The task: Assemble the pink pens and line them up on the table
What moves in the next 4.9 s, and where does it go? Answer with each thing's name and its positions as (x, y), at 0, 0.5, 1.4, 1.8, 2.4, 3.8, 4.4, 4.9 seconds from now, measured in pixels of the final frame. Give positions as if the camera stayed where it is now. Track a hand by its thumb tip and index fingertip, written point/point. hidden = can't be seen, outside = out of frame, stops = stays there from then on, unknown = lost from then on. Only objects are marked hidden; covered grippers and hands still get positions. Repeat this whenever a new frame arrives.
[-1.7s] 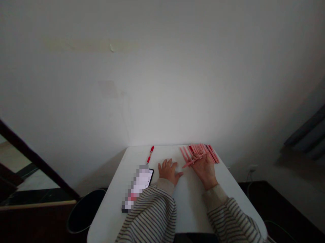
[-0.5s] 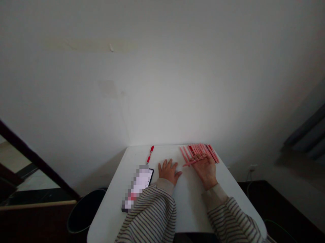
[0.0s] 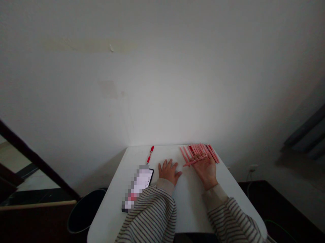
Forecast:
pink pen: (194, 161) (194, 161) (196, 161) (192, 159) (185, 159) (176, 161) stops
right hand: (207, 153)/(205, 158) (206, 153)/(205, 157) (209, 152)/(205, 155) (197, 154)/(199, 149) (184, 161)/(182, 157) (186, 162)/(182, 160) stops

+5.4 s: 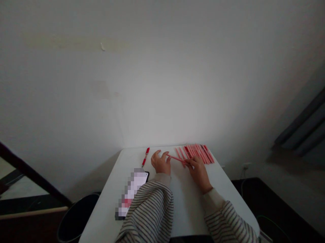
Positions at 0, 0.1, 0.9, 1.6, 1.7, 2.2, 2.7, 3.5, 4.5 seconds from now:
pink pen: (178, 159) (178, 158) (196, 154) (196, 155) (195, 155) hidden hidden hidden hidden
red pen with clear barrel: (146, 157) (146, 157) (146, 157) (146, 157) (146, 157) (146, 157) (146, 153) (146, 161) (173, 158)
left hand: (169, 156)/(168, 152) (170, 155)/(168, 150) (192, 148)/(189, 143) (192, 148)/(191, 144) (192, 148)/(190, 144) (175, 152)/(173, 148) (151, 161)/(149, 157) (142, 167)/(142, 167) (166, 160)/(166, 159)
right hand: (186, 162)/(184, 161) (187, 161)/(186, 160) (202, 160)/(201, 158) (200, 161)/(200, 158) (200, 160)/(200, 157) (192, 157)/(190, 154) (168, 157)/(163, 154) (149, 157)/(146, 157) (178, 158)/(175, 156)

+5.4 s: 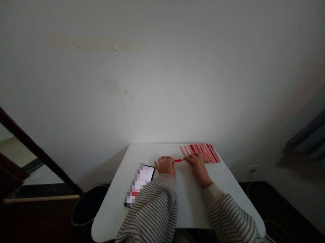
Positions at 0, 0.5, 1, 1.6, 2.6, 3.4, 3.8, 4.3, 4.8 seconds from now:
red pen with clear barrel: (181, 160) (183, 160) (184, 159) (183, 160) (183, 160) (183, 160) (189, 158) stops
red pen grip section: hidden hidden hidden hidden hidden hidden (175, 160) (171, 158) (168, 159)
left hand: (173, 161)/(173, 160) (174, 162)/(174, 161) (174, 162)/(174, 160) (173, 161)/(173, 162) (174, 161)/(174, 159) (172, 160)/(172, 161) (169, 160)/(170, 160) (166, 160)/(166, 160) (166, 163)/(164, 161)
right hand: (186, 159)/(183, 157) (188, 159)/(185, 156) (188, 159)/(185, 157) (187, 160)/(185, 157) (188, 159)/(185, 157) (188, 159)/(185, 157) (190, 158)/(188, 155) stops

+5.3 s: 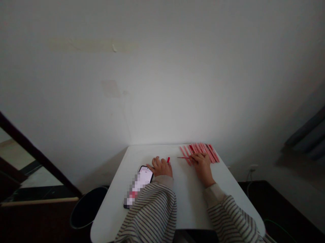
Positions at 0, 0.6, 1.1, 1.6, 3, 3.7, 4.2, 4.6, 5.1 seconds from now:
red ink refill: (182, 158) (180, 161) (180, 161) (182, 159) (182, 160) (181, 162) (178, 160) (175, 160) (171, 156)
left hand: (168, 163)/(164, 162) (174, 163)/(174, 160) (174, 163)/(175, 162) (171, 162)/(171, 161) (172, 165)/(172, 162) (176, 165)/(176, 164) (172, 162)/(173, 162) (168, 160)/(168, 160) (166, 160)/(166, 161)

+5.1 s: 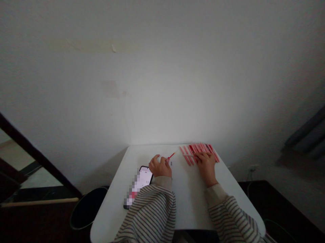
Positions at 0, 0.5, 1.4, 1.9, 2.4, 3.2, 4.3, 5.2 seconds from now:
red pen with clear barrel: (192, 155) (191, 155) (189, 157) (184, 162) (184, 162) (184, 162) (185, 162) (187, 159)
left hand: (166, 160)/(166, 161) (171, 167)/(171, 163) (175, 165)/(173, 159) (176, 163)/(176, 163) (176, 163)/(175, 159) (176, 165)/(175, 162) (175, 161)/(174, 164) (176, 162)/(173, 160)
right hand: (196, 156)/(194, 154) (194, 156)/(193, 154) (190, 158)/(189, 156) (187, 162)/(184, 160) (187, 161)/(184, 159) (187, 162)/(184, 159) (188, 161)/(186, 159) (188, 160)/(187, 158)

